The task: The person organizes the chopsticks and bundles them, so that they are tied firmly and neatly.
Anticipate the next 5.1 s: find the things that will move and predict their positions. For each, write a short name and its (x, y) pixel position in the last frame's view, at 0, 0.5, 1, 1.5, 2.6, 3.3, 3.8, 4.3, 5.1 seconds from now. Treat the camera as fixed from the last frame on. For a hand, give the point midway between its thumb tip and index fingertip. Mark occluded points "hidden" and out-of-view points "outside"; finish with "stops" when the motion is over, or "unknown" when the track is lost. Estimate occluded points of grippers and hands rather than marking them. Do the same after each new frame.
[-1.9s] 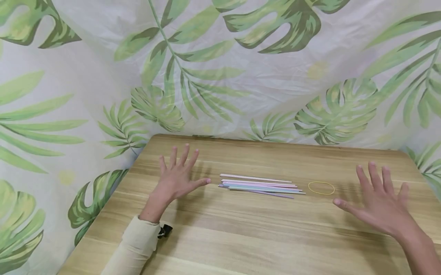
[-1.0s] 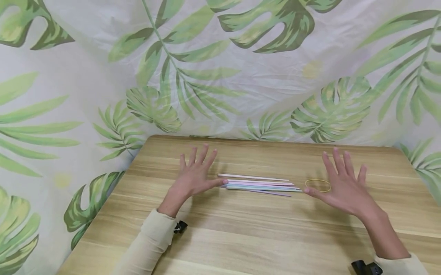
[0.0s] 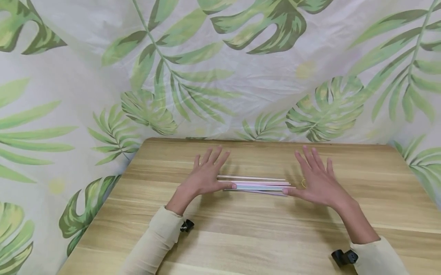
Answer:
right hand: (281, 169) (273, 176) (267, 183) (265, 183) (266, 186) (267, 194) (266, 194) stops

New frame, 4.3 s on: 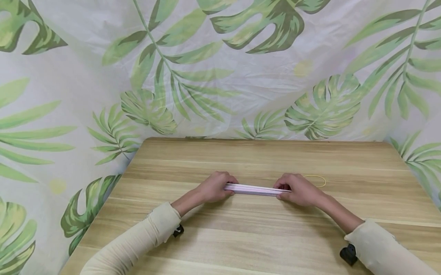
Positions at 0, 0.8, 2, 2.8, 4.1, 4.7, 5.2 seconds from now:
bunch of pastel chopsticks: (257, 189) (258, 190) (258, 190) (258, 190) (262, 180) (262, 184) (264, 185)
left hand: (227, 189) (228, 186) (227, 190) (229, 189) (229, 180) (232, 184) (240, 186)
right hand: (267, 193) (267, 195) (269, 195) (270, 193) (274, 184) (270, 188) (267, 187)

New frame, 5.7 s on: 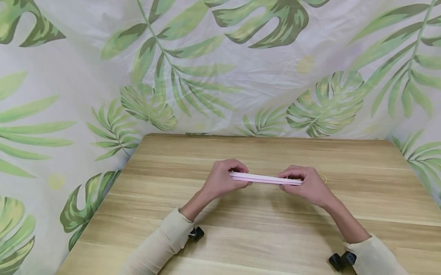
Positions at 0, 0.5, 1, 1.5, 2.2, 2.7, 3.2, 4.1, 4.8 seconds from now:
bunch of pastel chopsticks: (265, 179) (265, 180) (266, 178) (266, 181) (263, 181) (267, 178) (266, 174) (263, 172) (262, 169)
right hand: (269, 182) (270, 181) (272, 179) (268, 184) (265, 186) (271, 179) (281, 173) (282, 175) (287, 175)

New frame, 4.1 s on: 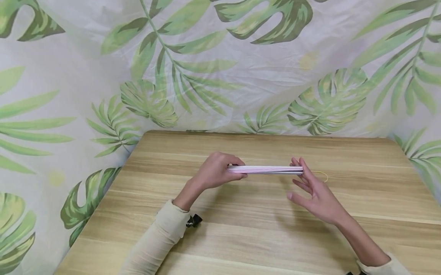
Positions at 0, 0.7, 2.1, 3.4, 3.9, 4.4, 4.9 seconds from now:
right hand: (283, 173) (288, 173) (288, 175) (290, 172) (286, 175) (299, 171) (309, 168)

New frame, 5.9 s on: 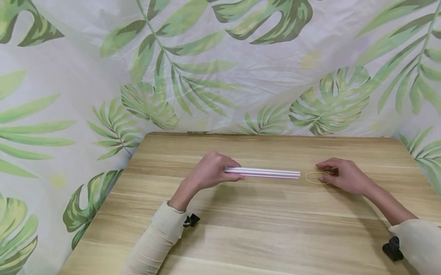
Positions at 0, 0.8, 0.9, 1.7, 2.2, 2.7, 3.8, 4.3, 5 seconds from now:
bunch of pastel chopsticks: (263, 173) (262, 174) (262, 174) (264, 175) (265, 176) (265, 176) (264, 165) stops
yellow rubber band: (318, 178) (318, 180) (317, 180) (316, 182) (307, 182) (300, 176) (292, 177) (292, 181) (293, 184)
right hand: (308, 171) (304, 171) (304, 171) (305, 171) (298, 171) (292, 167) (284, 181) stops

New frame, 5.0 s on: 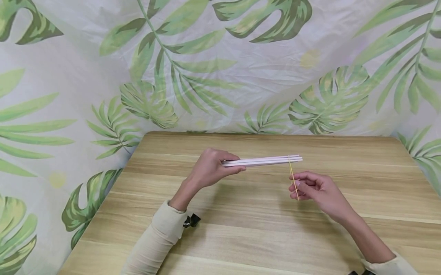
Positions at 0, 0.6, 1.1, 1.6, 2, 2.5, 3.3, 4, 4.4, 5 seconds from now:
bunch of pastel chopsticks: (263, 161) (262, 161) (264, 164) (265, 158) (267, 158) (268, 164) (270, 170) (274, 173) (273, 169) (271, 167)
yellow rubber band: (294, 180) (290, 180) (286, 184) (296, 180) (299, 176) (306, 175) (301, 182) (298, 186) (297, 184) (297, 180)
left hand: (234, 167) (236, 168) (238, 171) (238, 166) (238, 165) (239, 170) (240, 173) (244, 176) (242, 173) (241, 171)
right hand: (283, 180) (276, 186) (271, 188) (281, 178) (284, 171) (292, 165) (283, 175) (279, 184) (283, 184) (284, 182)

